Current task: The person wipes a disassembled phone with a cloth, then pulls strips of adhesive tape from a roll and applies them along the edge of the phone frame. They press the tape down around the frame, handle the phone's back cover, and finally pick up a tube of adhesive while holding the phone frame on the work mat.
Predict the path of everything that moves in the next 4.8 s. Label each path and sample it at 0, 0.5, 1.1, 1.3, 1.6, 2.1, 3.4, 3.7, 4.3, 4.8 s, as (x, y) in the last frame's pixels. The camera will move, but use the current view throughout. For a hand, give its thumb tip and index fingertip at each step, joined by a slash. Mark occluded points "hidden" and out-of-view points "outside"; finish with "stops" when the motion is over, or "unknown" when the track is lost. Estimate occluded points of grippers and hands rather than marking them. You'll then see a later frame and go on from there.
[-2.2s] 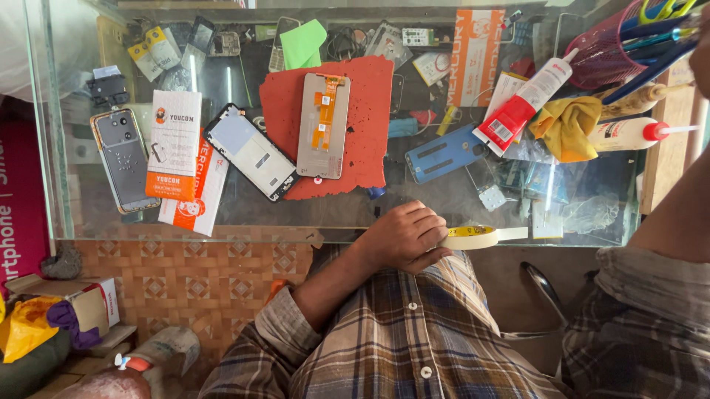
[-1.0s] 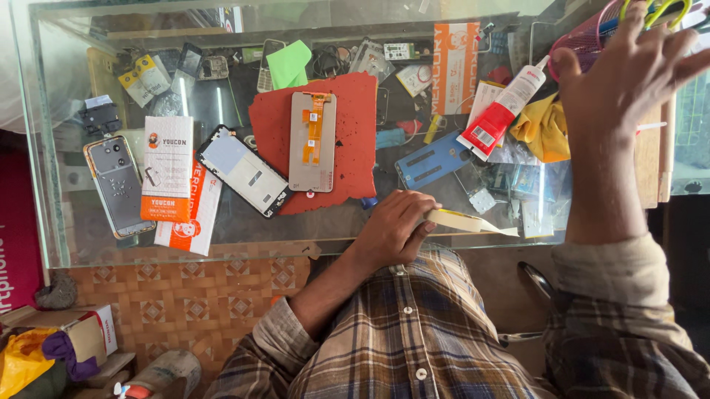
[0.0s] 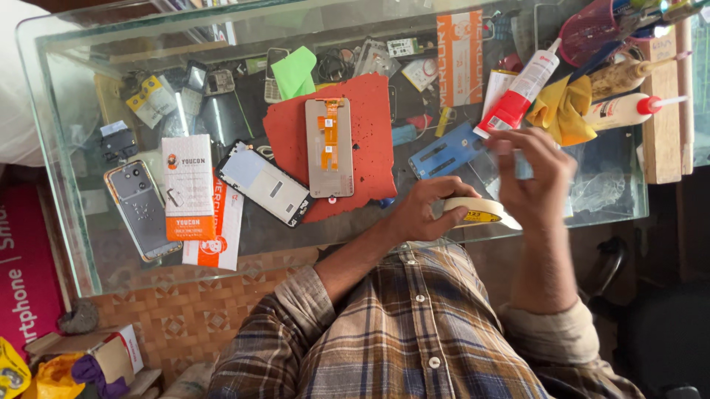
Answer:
roll of masking tape: (473, 209) (466, 224) (447, 223) (416, 222) (394, 221) (387, 242) (359, 214) (364, 212) (361, 209) (370, 213)
left hand: (469, 210)/(476, 199) (457, 237)/(461, 227) (441, 246)/(444, 234) (423, 247)/(417, 231) (413, 227)/(397, 213) (399, 242)/(390, 214) (349, 223)/(357, 225) (352, 224)/(359, 220) (350, 226)/(355, 220) (367, 230)/(357, 234)
right hand: (504, 142)/(496, 140) (528, 228)/(545, 218) (517, 213)/(519, 207) (494, 215)/(496, 205) (462, 206)/(469, 205) (456, 231)/(457, 230) (425, 206)/(414, 204) (425, 200)/(415, 199) (426, 197)/(415, 194) (416, 208)/(417, 208)

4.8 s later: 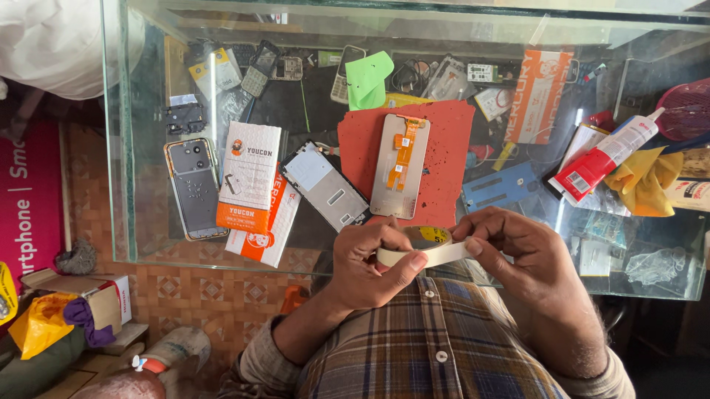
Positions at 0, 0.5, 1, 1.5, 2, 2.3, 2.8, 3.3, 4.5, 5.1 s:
roll of masking tape: (424, 239) (426, 244) (417, 229) (417, 228) (401, 222) (433, 267) (682, 353) (523, 191) (526, 155) (526, 155)
phone display panel with orange flex cable: (399, 166) (399, 166) (399, 166) (399, 166) (399, 166) (399, 166) (399, 166) (398, 172) (391, 187) (429, 273)
torn strip of masking tape: hidden hidden hidden (443, 240) (520, 212) (475, 209) hidden hidden (492, 140) (458, 211)
left hand: (420, 258)/(407, 258) (417, 261)/(416, 262) (410, 246)/(427, 233) (405, 234)/(423, 231) (397, 229)/(400, 235) (436, 264)/(416, 271) (403, 198)/(405, 172) (412, 165)/(374, 118) (414, 168)/(384, 120) (439, 233)/(449, 202)
right hand: (471, 245)/(471, 245) (458, 242)/(452, 232) (460, 244)/(461, 241) (461, 241)/(462, 233) (543, 250)/(549, 217) (454, 283)/(475, 235) (650, 349)/(659, 361) (494, 235)/(519, 226) (485, 194)/(505, 157) (479, 240)/(478, 223)

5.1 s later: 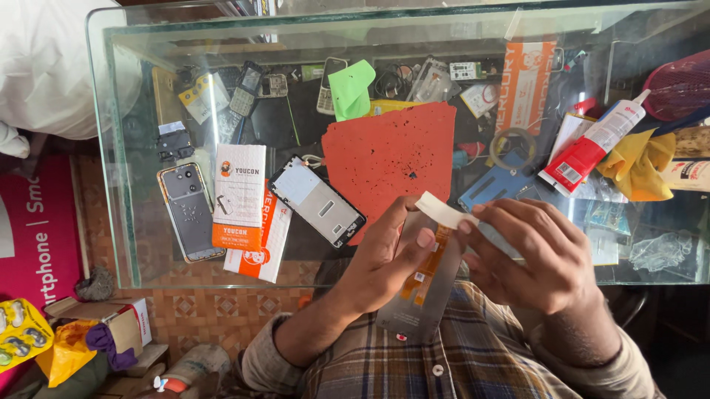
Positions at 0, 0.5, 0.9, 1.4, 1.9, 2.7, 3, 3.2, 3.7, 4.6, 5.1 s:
phone display panel with orange flex cable: (422, 277) (429, 276) (429, 279) (444, 277) (446, 286) (457, 296) (457, 298) (456, 296) (457, 294) (426, 264) (426, 263)
torn strip of masking tape: (446, 213) (440, 231) (436, 238) (461, 221) (474, 226) (473, 248) (467, 260) (465, 250) (471, 248) (440, 234) (457, 231)
left hand: (429, 236)/(438, 204) (426, 230)/(439, 221) (431, 242)/(434, 235) (447, 277)/(439, 210) (443, 256)/(450, 226) (462, 277)/(472, 258) (464, 280)/(474, 258) (464, 275)/(470, 247) (464, 275)/(472, 248) (458, 245)/(456, 238) (445, 236)/(449, 231)
right hand: (470, 240)/(466, 223) (464, 272)/(475, 232) (462, 260)/(469, 230) (493, 240)/(505, 232) (506, 242)/(507, 235) (516, 268)/(516, 252) (509, 268)/(507, 254) (509, 262)/(513, 253) (510, 260)/(515, 253) (475, 248)/(474, 232) (489, 238)/(484, 227)

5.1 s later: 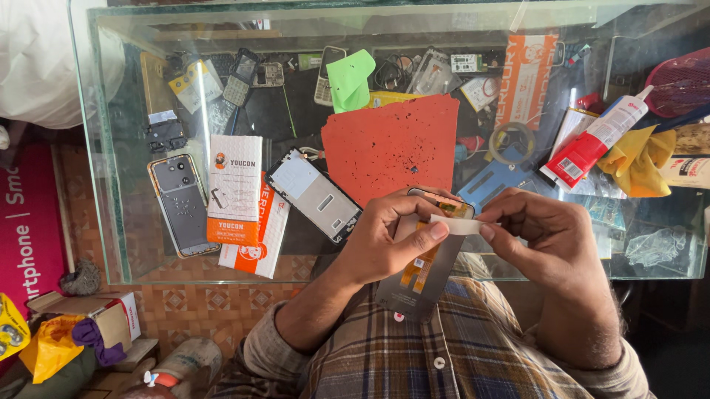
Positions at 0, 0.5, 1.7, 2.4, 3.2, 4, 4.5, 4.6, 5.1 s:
torn strip of masking tape: (456, 225) (440, 231) (409, 221) (409, 224) (412, 218) (405, 214) (409, 209) stops
left hand: (444, 231)/(448, 225) (456, 238)/(458, 232) (429, 225)/(429, 226) (424, 226)/(425, 230) (420, 223)/(426, 221) (419, 215)/(424, 217) (423, 209)/(427, 212) (423, 210)/(427, 212) (427, 211)/(432, 217)
right hand: (488, 232)/(483, 221) (472, 240)/(472, 227) (544, 188)/(547, 188) (563, 212)/(571, 209) (634, 188)/(635, 182) (585, 189)/(583, 193) (658, 224)/(613, 240) (634, 203)/(603, 211) (660, 181)/(636, 203)

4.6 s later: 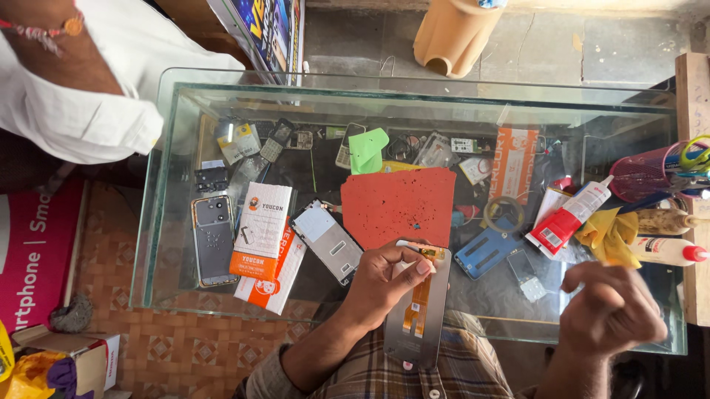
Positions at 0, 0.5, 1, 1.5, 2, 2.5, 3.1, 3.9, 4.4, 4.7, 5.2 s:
phone display panel with orange flex cable: (416, 305) (418, 305) (423, 308) (430, 310) (432, 312) (434, 320) (440, 328) (441, 329) stops
torn strip of masking tape: (413, 266) (416, 267) (430, 277) (439, 292) (473, 255) (455, 272) (454, 277) (455, 281) stops
left hand: (425, 267)/(429, 270) (429, 269)/(433, 275) (443, 283)/(434, 281) (451, 304)/(439, 293) (448, 298)/(443, 288) (438, 286)/(428, 246) (452, 298)/(455, 282) (452, 300)/(441, 278) (451, 301)/(444, 279) stops
right hand: (607, 276)/(585, 282) (629, 259)/(614, 278) (493, 291)/(500, 262) (460, 316)/(461, 295) (502, 259)/(500, 257) (482, 270)/(475, 275) (482, 276)/(476, 282) (484, 277)/(481, 280) (489, 280)/(489, 284) stops

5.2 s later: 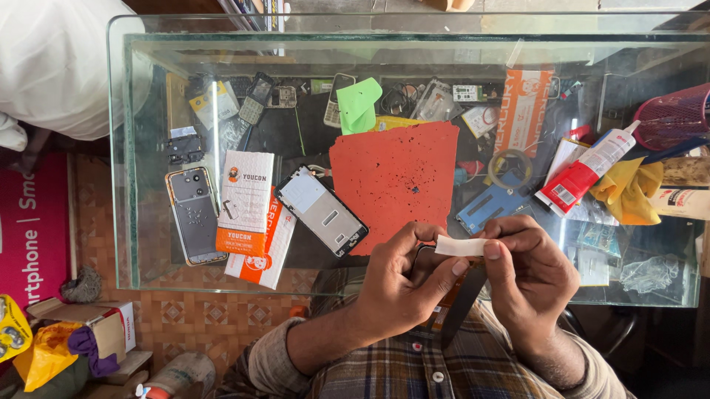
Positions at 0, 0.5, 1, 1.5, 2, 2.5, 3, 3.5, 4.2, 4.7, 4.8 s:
left hand: (457, 268)/(448, 245) (460, 269)/(453, 247) (460, 270)/(453, 248) (461, 268)/(455, 247) (463, 270)/(457, 247) (463, 268)/(458, 247) (464, 271)/(460, 250) (464, 270)/(461, 251) (443, 246)/(445, 251) (444, 254)/(441, 258) (445, 253)/(442, 259)

